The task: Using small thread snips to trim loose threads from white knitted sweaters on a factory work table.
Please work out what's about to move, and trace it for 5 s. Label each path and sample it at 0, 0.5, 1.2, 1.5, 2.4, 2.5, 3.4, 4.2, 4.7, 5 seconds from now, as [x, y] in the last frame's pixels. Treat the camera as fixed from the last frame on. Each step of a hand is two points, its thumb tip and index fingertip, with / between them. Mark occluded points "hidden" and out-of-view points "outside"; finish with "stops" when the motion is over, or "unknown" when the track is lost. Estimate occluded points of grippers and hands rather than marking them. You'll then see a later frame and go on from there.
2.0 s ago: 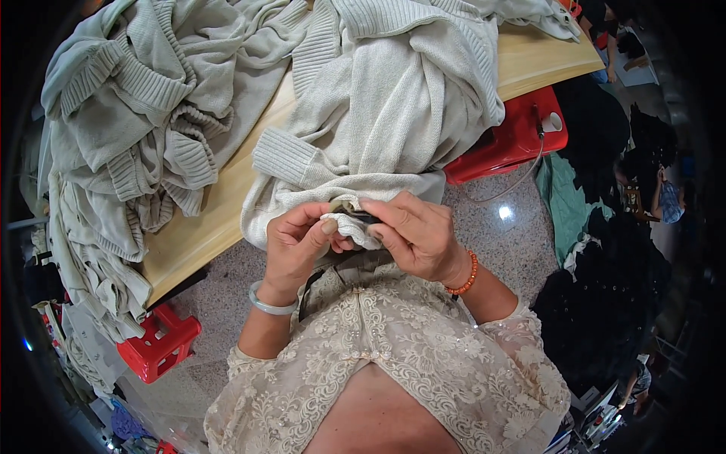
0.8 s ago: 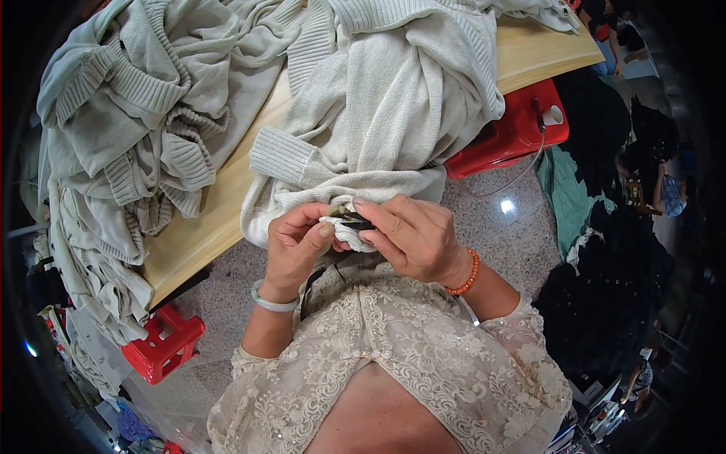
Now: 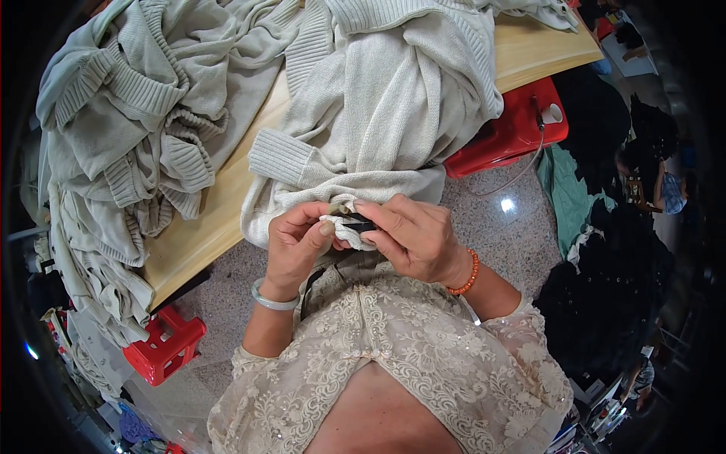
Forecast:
small black thread snips: [366, 224] [370, 222] [368, 222] [361, 221] [378, 219] [391, 223] [359, 243] [366, 243] [399, 217] [405, 244]
white knitted sweater with buttons: [372, 119] [372, 117] [372, 118] [373, 117] [375, 111] [375, 112] [399, 106] [377, 108] [370, 116] [370, 115]
left hand: [327, 225]/[335, 208] [329, 224]/[337, 208] [330, 223]/[337, 208] [329, 223]/[337, 206] [240, 237]/[245, 216] [198, 237]/[198, 215] [306, 285]/[367, 264] [295, 247]/[295, 210] [318, 251]/[320, 222] [313, 251]/[311, 216]
right hand: [374, 230]/[366, 204] [375, 230]/[370, 203] [373, 231]/[366, 202] [372, 228]/[363, 204] [381, 222]/[370, 201] [394, 217]/[381, 201] [352, 231]/[358, 219] [376, 231]/[366, 224] [384, 243]/[382, 194] [400, 259]/[389, 221]

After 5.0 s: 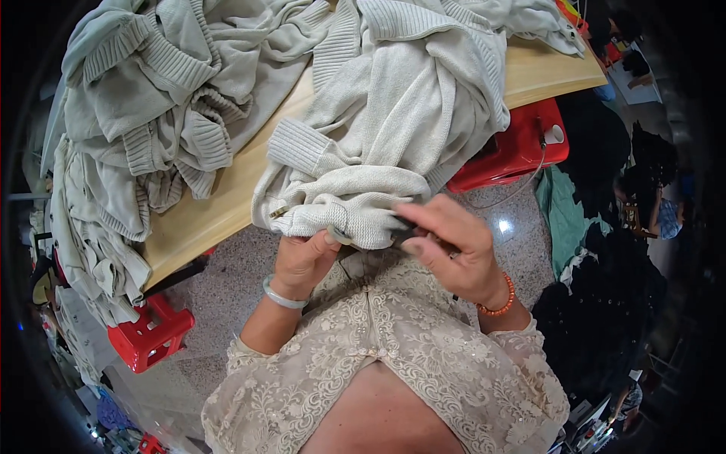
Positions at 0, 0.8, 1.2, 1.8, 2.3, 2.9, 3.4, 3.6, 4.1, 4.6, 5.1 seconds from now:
small black thread snips: [417, 232] [379, 235] [375, 236] [373, 237] [397, 229] [389, 208] [382, 196] [390, 187] [407, 212] [374, 226] [372, 225]
left hand: [326, 237]/[326, 204] [335, 238]/[336, 200] [337, 238]/[338, 205] [342, 237]/[347, 207] [337, 236]/[344, 202] [266, 198]/[286, 167] [328, 210]/[333, 196] [328, 215]/[336, 202] [308, 210]/[336, 181] [314, 212]/[339, 189] [326, 215]/[345, 193]
right hand: [412, 246]/[404, 209] [383, 247]/[376, 216] [389, 246]/[376, 217] [390, 243]/[376, 222] [397, 235]/[388, 204] [363, 224]/[371, 179] [365, 199]/[362, 193] [368, 195]/[364, 188] [398, 224]/[396, 181] [381, 237]/[371, 203] [387, 236]/[373, 204]

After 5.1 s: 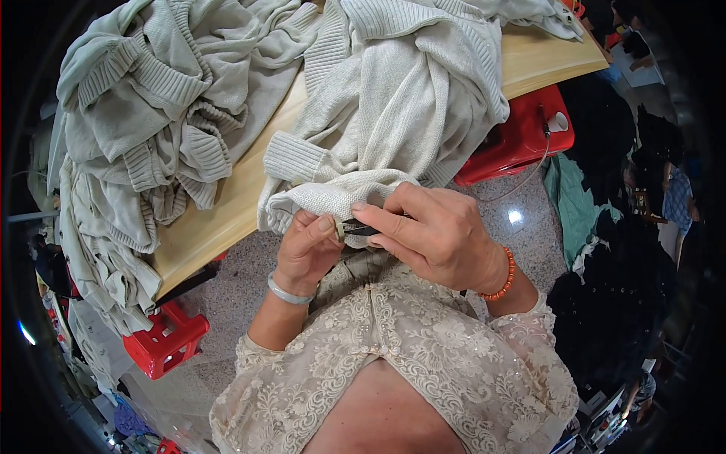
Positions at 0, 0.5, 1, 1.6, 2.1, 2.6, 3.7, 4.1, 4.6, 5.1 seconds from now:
small black thread snips: [366, 229] [376, 220] [409, 169] [375, 197] [393, 164] [389, 138] [401, 196] [403, 199] [416, 195] [403, 211]
left hand: [323, 221]/[341, 197] [320, 217]/[342, 187] [317, 213]/[340, 184] [314, 219]/[334, 186] [316, 210]/[332, 184] [353, 231]/[354, 207] [349, 217]/[341, 186] [355, 221]/[351, 188] [352, 221]/[352, 200] [355, 225]/[355, 201]
right hand: [384, 239]/[366, 209] [383, 233]/[367, 203] [402, 188]/[402, 154] [359, 211]/[353, 193] [365, 185]/[364, 175] [354, 155]/[354, 151] [386, 201]/[378, 189] [384, 204]/[381, 196] [408, 212]/[404, 173] [405, 222]/[403, 190]

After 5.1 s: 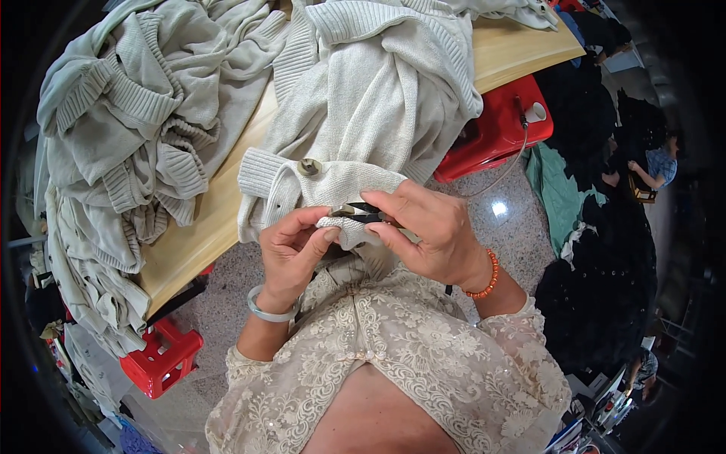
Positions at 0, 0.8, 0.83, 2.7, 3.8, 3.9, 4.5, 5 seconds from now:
small black thread snips: [377, 216] [375, 216] [373, 217] [368, 216] [373, 230] [389, 221] [382, 196] [398, 177]
left hand: [330, 233]/[329, 209] [331, 230]/[330, 206] [332, 230]/[331, 206] [335, 228]/[333, 206] [336, 222]/[334, 200] [333, 224]/[332, 202] [293, 212]/[299, 190] [298, 212]/[300, 188]
right hand: [380, 226]/[375, 194] [380, 227]/[373, 196] [379, 227]/[372, 196] [376, 224]/[370, 198] [364, 229]/[366, 209] [380, 208]/[375, 204] [348, 212]/[342, 172] [369, 182]/[363, 160]

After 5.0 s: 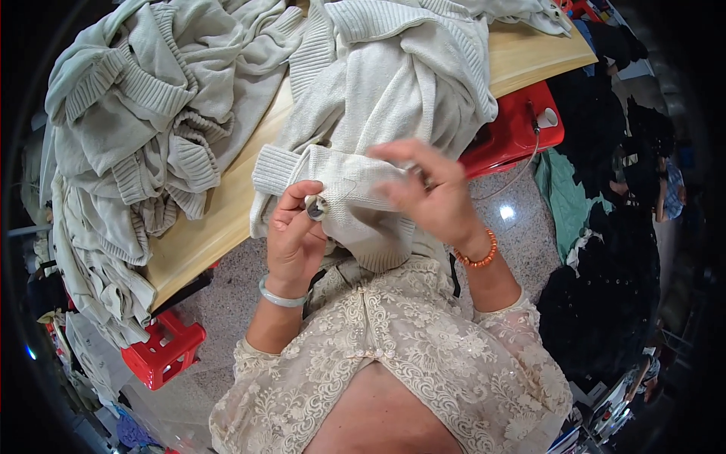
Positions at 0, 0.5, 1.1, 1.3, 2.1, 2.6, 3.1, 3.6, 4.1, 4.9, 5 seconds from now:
small black thread snips: [417, 178] [388, 200] [378, 201] [406, 150] [368, 144] [384, 230] [398, 196] [383, 191] [422, 196] [405, 211] [404, 210]
white knitted sweater with buttons: [373, 123] [376, 122] [377, 124] [377, 123] [379, 115] [377, 124] [378, 123] [411, 109] [379, 116] stops
left hand: [314, 209]/[317, 185] [320, 205]/[321, 175] [341, 207]/[342, 193] [350, 221]/[357, 203] [332, 209]/[357, 193] [334, 206]/[351, 201] [352, 226]/[343, 181] [343, 218]/[343, 199] [351, 215]/[351, 192] stops
right hand: [387, 182]/[383, 159] [366, 199]/[362, 173] [364, 209]/[362, 178] [373, 172]/[369, 152] [345, 159]/[349, 133] [387, 225]/[357, 198] [374, 206]/[372, 202] [363, 203]/[371, 202] [424, 206]/[412, 173] [405, 222]/[401, 186] [405, 221]/[400, 186]

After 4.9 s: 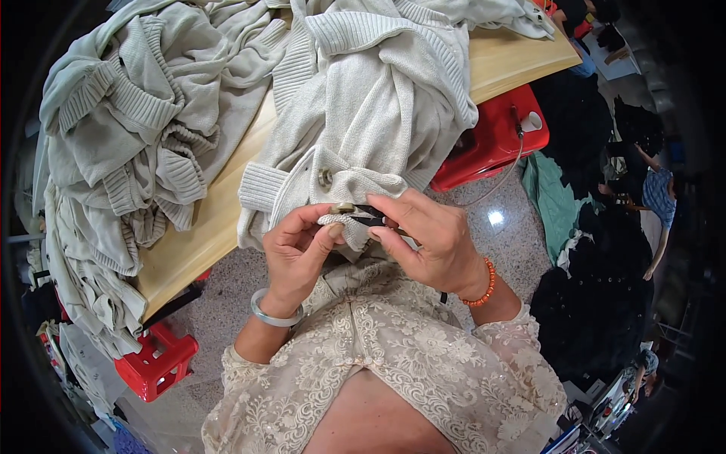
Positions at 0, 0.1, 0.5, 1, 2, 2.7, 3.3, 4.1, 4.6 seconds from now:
small black thread snips: [382, 219] [381, 219] [374, 220] [370, 219] [366, 214] [377, 207] [390, 209] [385, 219] [380, 220]
white knitted sweater with buttons: [354, 129] [354, 129] [353, 129] [355, 128] [357, 129] [363, 114] [358, 128] stops
right hand: [383, 230]/[377, 195] [382, 229]/[376, 195] [375, 230]/[370, 198] [373, 229]/[369, 197] [376, 223]/[370, 200] [395, 216]/[385, 199] [396, 213]/[380, 199] [385, 231]/[381, 200] [383, 232]/[379, 201]

